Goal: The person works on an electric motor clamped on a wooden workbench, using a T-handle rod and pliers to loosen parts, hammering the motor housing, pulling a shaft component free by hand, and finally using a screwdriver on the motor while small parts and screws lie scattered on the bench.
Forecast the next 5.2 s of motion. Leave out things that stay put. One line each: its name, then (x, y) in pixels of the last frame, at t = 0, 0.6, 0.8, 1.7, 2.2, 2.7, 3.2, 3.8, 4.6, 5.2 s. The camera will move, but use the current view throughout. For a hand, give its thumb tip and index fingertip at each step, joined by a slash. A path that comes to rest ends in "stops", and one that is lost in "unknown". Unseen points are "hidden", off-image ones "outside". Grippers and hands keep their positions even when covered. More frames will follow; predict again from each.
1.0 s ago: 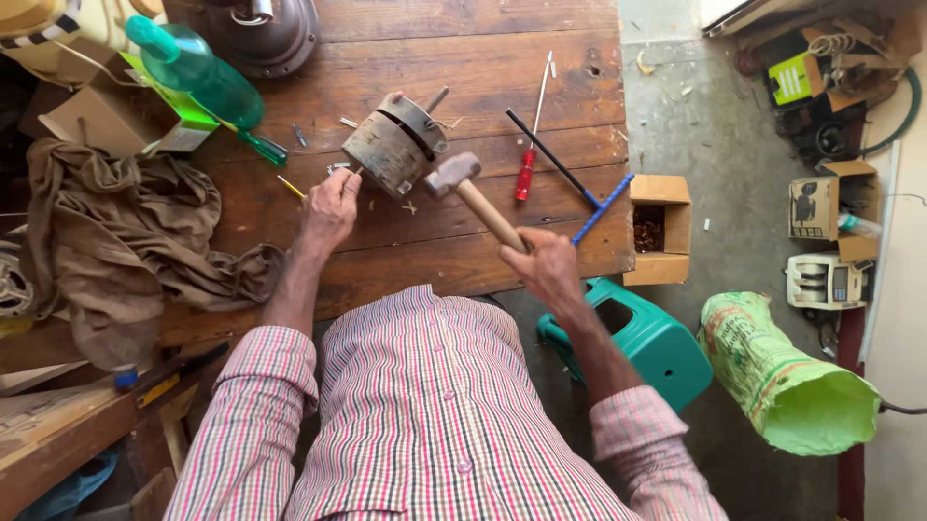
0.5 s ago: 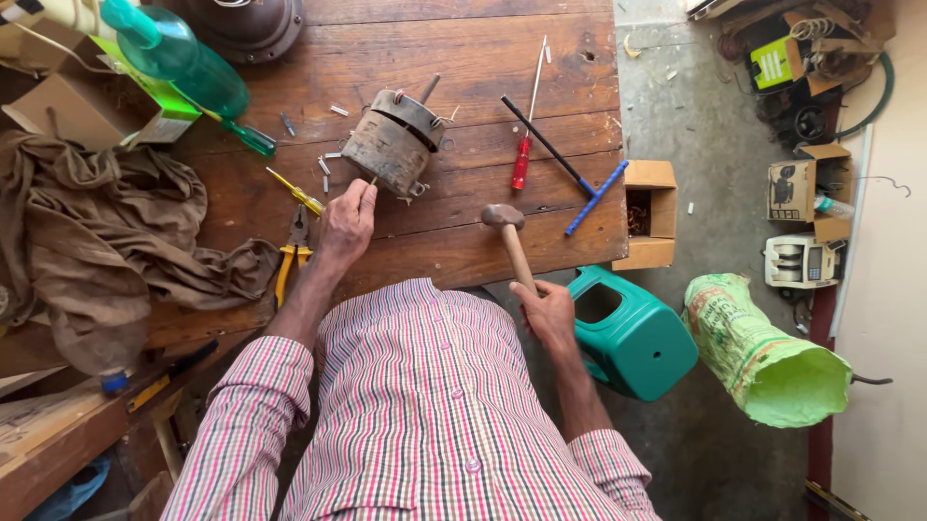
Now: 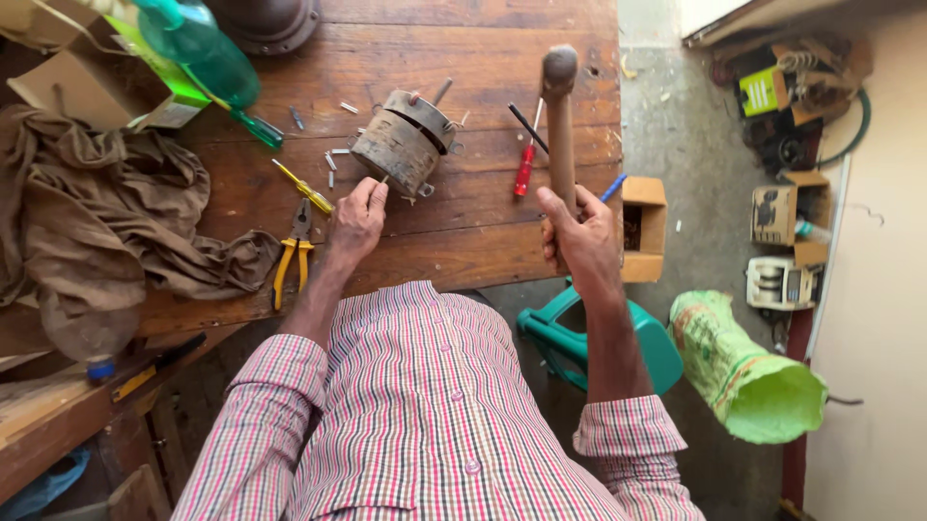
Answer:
wooden-handled hammer: (561, 130) (423, 229) (440, 216) (454, 156) (502, 242) (545, 266) (549, 213) (538, 227) stops
rusty cylindrical electric motor: (403, 142) (406, 139) (421, 146) (444, 172) (440, 169) (433, 160) (435, 151) (427, 124) stops
red-handled screwdriver: (532, 142) (532, 142) (532, 142) (532, 142) (532, 142) (532, 142) (532, 142) (532, 142) (532, 142) (533, 166)
thin metal rod: (384, 179) hidden hidden (429, 224) (413, 222) (395, 208) (403, 193) (380, 138) (376, 128) (383, 132)
left hand: (382, 184)/(381, 197) (407, 214)/(396, 181) (425, 220)/(414, 210) (426, 228)/(415, 235) (411, 227)/(400, 230) (397, 212)/(385, 214) (400, 195)/(392, 197) (375, 142)/(374, 145) (367, 134)/(367, 137) (375, 139)/(375, 141)
right hand: (541, 202)/(545, 218) (457, 281)/(478, 276) (470, 269)/(491, 265) (461, 203)/(481, 211) (499, 295)/(511, 304) (534, 306)/(546, 315) (510, 216)/(513, 210) (459, 139)/(447, 155) (475, 128)/(462, 146) (526, 181)/(528, 174)

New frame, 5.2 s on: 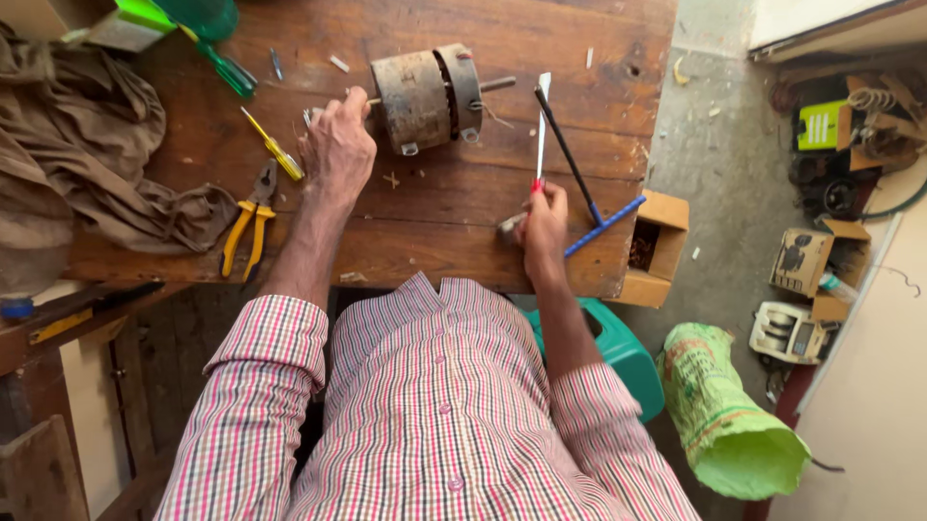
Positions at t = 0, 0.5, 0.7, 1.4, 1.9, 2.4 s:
rusty cylindrical electric motor: (426, 98) (433, 118) (434, 123) (444, 126) (441, 127) (437, 131)
red-handled screwdriver: (539, 171) (480, 231) (468, 223) (459, 222) (473, 215) (464, 227)
left hand: (362, 108)/(363, 110) (367, 112)/(367, 118) (382, 119)/(365, 89) (455, 154)/(421, 76) (449, 150)/(420, 80) (448, 146)/(414, 90)
right hand: (527, 186)/(532, 178) (473, 270)/(483, 241) (460, 257)/(470, 230) (446, 259)/(470, 224) (464, 249)/(479, 217) (454, 261)/(469, 233)

